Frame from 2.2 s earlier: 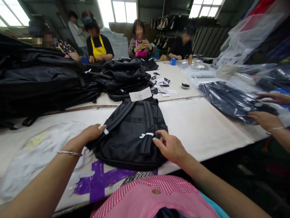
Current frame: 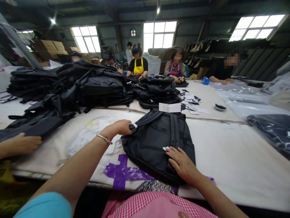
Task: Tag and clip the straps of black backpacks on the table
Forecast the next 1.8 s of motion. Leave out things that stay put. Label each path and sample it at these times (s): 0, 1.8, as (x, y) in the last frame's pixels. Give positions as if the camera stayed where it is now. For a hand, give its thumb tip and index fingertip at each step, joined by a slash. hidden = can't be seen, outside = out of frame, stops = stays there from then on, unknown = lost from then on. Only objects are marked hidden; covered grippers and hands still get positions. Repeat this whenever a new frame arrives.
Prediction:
black backpack with white strap wraps: (159, 142) (196, 147)
left hand: (131, 132)/(131, 126) (177, 149)/(164, 132)
right hand: (170, 161)/(165, 153) (230, 156)/(218, 134)

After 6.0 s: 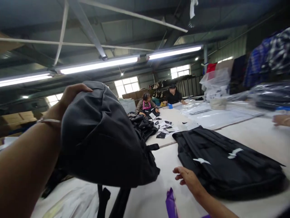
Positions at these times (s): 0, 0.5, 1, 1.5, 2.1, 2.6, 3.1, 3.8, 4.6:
plain black backpack: hidden (136, 182) (143, 193) (140, 196) (131, 203) (134, 198) (141, 199) (152, 204) (151, 181)
right hand: (177, 166)/(173, 171) (182, 157)/(175, 159) (177, 174)/(176, 176) (178, 189)/(174, 185) (154, 147)/(147, 146) (157, 191)/(158, 195) unknown

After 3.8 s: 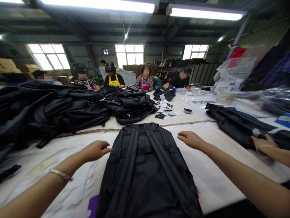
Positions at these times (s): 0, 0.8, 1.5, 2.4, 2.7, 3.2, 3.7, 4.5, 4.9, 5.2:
plain black backpack: (146, 173) (143, 153) (143, 147) (144, 142) (144, 141) (143, 138) (135, 128) stops
bunch of black and white hang tags: hidden (159, 115) (159, 115) (159, 115) (159, 115) (163, 110) (138, 118) (135, 117) (133, 120) (136, 118)
left hand: (112, 149)/(111, 149) (124, 127)/(128, 124) (125, 124)/(126, 124) (126, 123)/(125, 125) (126, 123)/(125, 125) (126, 123)/(125, 125) (126, 116)/(125, 113) (133, 116)/(133, 117) (127, 111)/(128, 112) (126, 111)/(126, 112)
right hand: (177, 137)/(177, 138) (156, 123)/(154, 123) (156, 121)/(154, 122) (161, 115)/(161, 117) (161, 115)/(162, 116) (165, 105)/(165, 106) (146, 105)/(144, 107) (135, 120)/(135, 109) (133, 122)/(133, 114) (134, 119)/(134, 118)

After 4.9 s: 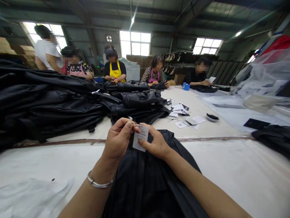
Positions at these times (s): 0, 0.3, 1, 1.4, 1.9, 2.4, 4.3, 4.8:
plain black backpack: (150, 180) (150, 180) (150, 180) (150, 180) (150, 180) (150, 180) (149, 174) hidden
bunch of black and white hang tags: (140, 138) (146, 134) (146, 131) (146, 133) (152, 143) (150, 142) (171, 135) (165, 143)
left hand: (131, 124)/(133, 127) (128, 121)/(129, 123) (144, 129)/(144, 129) (144, 130)/(144, 132) (123, 123)/(124, 121) (131, 120)/(129, 124) (142, 130)/(140, 131) unknown
right hand: (141, 142)/(140, 124) (143, 136)/(142, 132) (146, 131)/(159, 115) (152, 126)/(158, 115) (148, 134)/(147, 120) (149, 134)/(146, 121) (162, 121)/(164, 125) unknown

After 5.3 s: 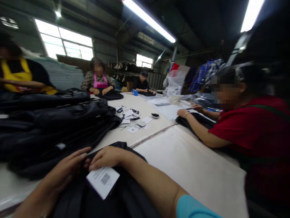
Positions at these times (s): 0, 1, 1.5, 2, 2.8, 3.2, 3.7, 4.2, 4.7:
plain black backpack: hidden (103, 200) (95, 196) (84, 213) outside outside stops
bunch of black and white hang tags: (103, 180) (102, 182) (102, 183) (105, 179) (104, 184) (106, 178) (105, 173) (99, 162) (97, 150)
right hand: (91, 171)/(91, 171) (90, 172)/(91, 171) (90, 173)/(88, 173) (91, 173)/(89, 173) (94, 172)/(95, 176) (91, 171)/(91, 172) (88, 168)/(91, 168) (91, 159)/(91, 149) (101, 139)/(94, 146)

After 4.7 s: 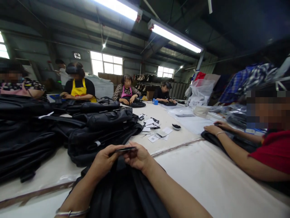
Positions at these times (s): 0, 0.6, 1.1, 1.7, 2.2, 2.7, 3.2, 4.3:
bunch of black and white hang tags: (126, 150) (126, 145) (127, 146) (119, 154) (123, 154) (103, 142) (120, 139) (123, 164)
left hand: (122, 152)/(124, 146) (123, 149)/(124, 151) (109, 149)/(106, 135) (123, 160)/(111, 129) (122, 159)/(119, 132) (101, 141)/(82, 132) (118, 149)/(109, 131) (120, 159)/(124, 155)
right hand: (130, 141)/(125, 146) (129, 141)/(126, 143) (130, 142)/(128, 141) (122, 150)/(123, 156) (123, 150)/(126, 147) (126, 152)/(122, 146) (126, 143)/(125, 148) (131, 141)/(130, 144)

